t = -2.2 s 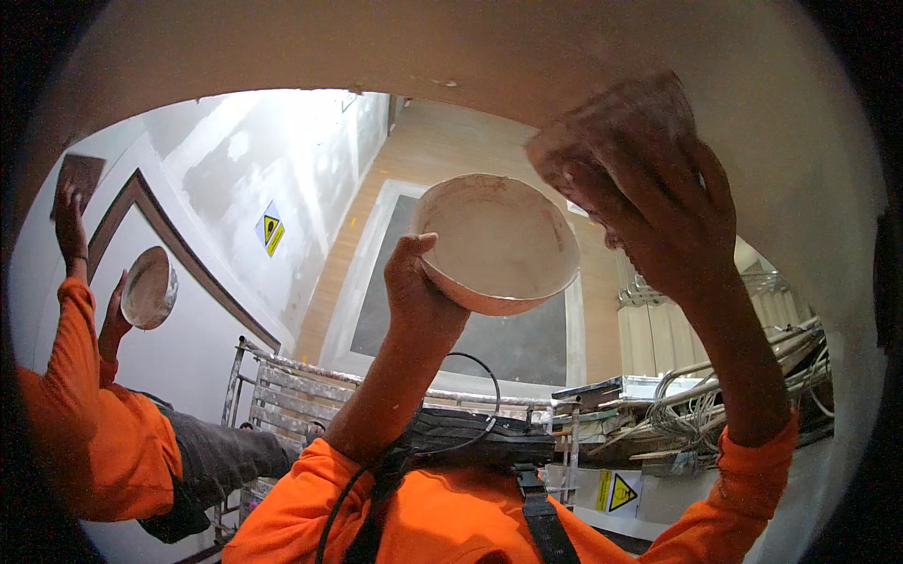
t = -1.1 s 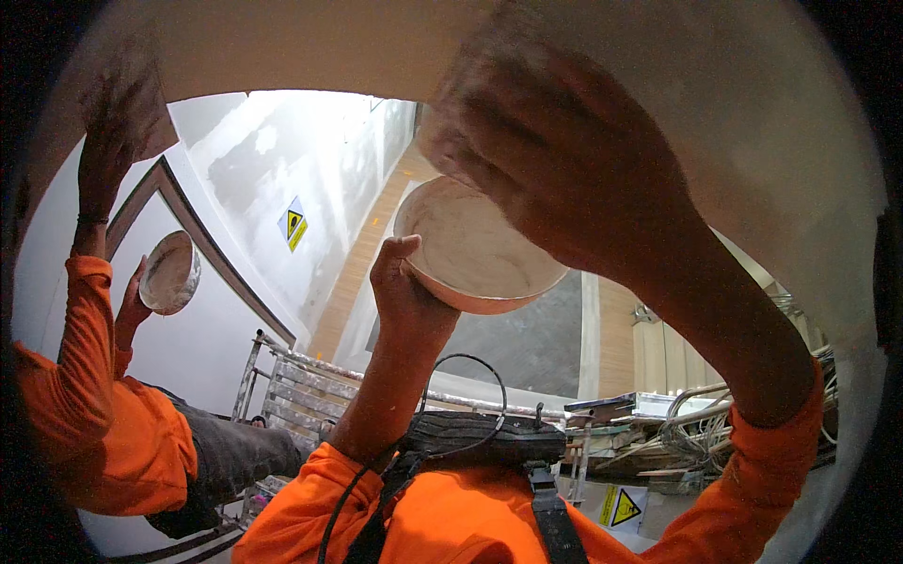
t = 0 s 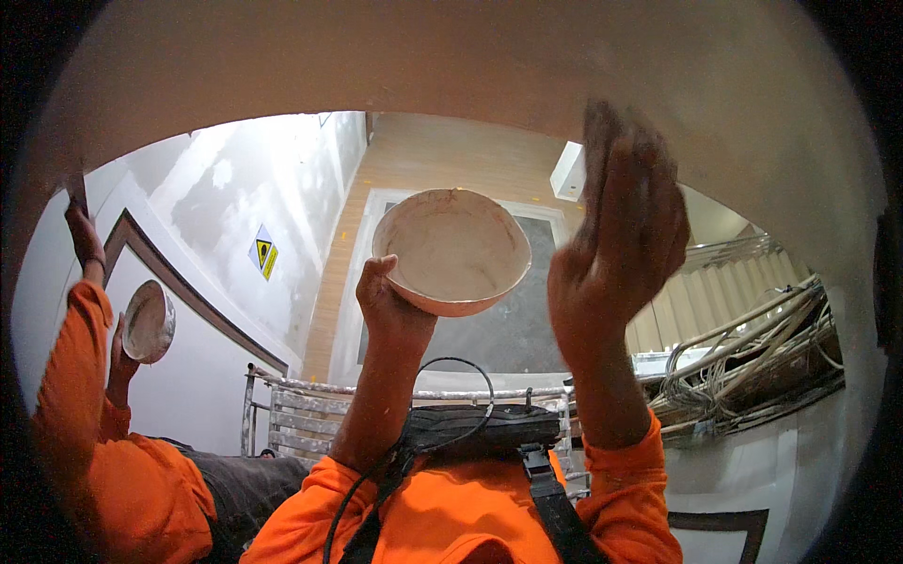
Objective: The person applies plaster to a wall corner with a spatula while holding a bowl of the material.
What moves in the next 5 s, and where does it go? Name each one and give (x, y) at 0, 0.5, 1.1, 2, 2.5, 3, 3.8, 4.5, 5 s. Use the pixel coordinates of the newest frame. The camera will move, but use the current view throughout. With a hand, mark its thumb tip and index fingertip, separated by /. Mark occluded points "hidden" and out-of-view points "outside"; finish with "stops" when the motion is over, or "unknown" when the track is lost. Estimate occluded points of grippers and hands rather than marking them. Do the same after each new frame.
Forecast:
round plaster bowl: (451, 251) (493, 249) (471, 237) (508, 242) (527, 260) (547, 278) (542, 278) hidden hidden
wide flat plaster spatula: (607, 158) (670, 226) (674, 241) (654, 190) (612, 200) (618, 266) (608, 288) (585, 117) (565, 59)
left hand: (392, 259)/(411, 226) (439, 245)/(459, 220) (422, 242)/(436, 216) (467, 239)/(484, 218) (492, 246)/(505, 219) (507, 285)/(514, 252) (509, 252)/(523, 246) (477, 133)/(507, 133) (443, 104)/(475, 102)
right hand: (571, 209)/(588, 148) (635, 256)/(661, 220) (643, 254)/(642, 239) (596, 227)/(646, 188) (576, 246)/(617, 208) (636, 283)/(619, 265) (650, 282)/(621, 269) (539, 170)/(563, 122) (510, 98)/(535, 47)

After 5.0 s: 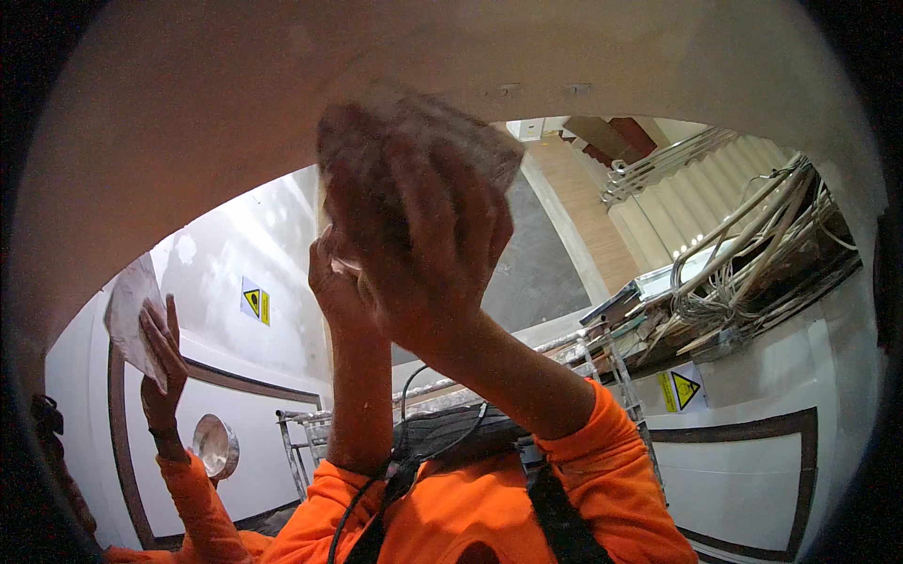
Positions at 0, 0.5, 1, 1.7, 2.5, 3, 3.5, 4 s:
round plaster bowl: hidden (437, 233) (459, 225) (546, 241) (440, 297) (476, 294) (426, 322) (418, 333)
wide flat plaster spatula: (416, 152) (507, 157) (460, 102) (595, 159) (433, 286) (652, 245) (588, 271) (532, 322)
left hand: (330, 228)/(363, 190) (388, 229)/(415, 199) (383, 241)/(409, 196) (473, 243)/(502, 206) (380, 326)/(397, 288) (412, 310)/(430, 276) (373, 355)/(381, 318) (366, 368)/(374, 323)
right hand: (378, 229)/(371, 177) (468, 216)/(469, 177) (413, 168)/(404, 109) (591, 227)/(573, 201) (430, 355)/(424, 326) (638, 256)/(668, 246) (573, 294)/(602, 268) (524, 363)/(539, 321)

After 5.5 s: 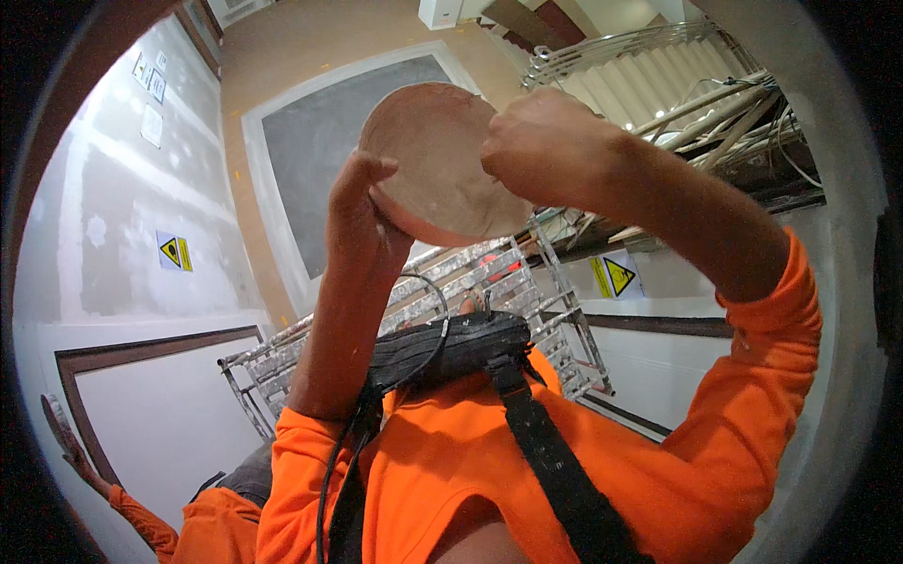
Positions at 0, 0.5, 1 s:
round plaster bowl: (446, 164) (425, 171) (378, 121)
wide flat plaster spatula: hidden (496, 189) (600, 99)
left hand: (383, 162)/(403, 128) (389, 166)/(404, 143) (290, 133)/(328, 97)
right hand: (534, 168)/(526, 167) (506, 162)/(475, 170) (611, 155)/(630, 100)

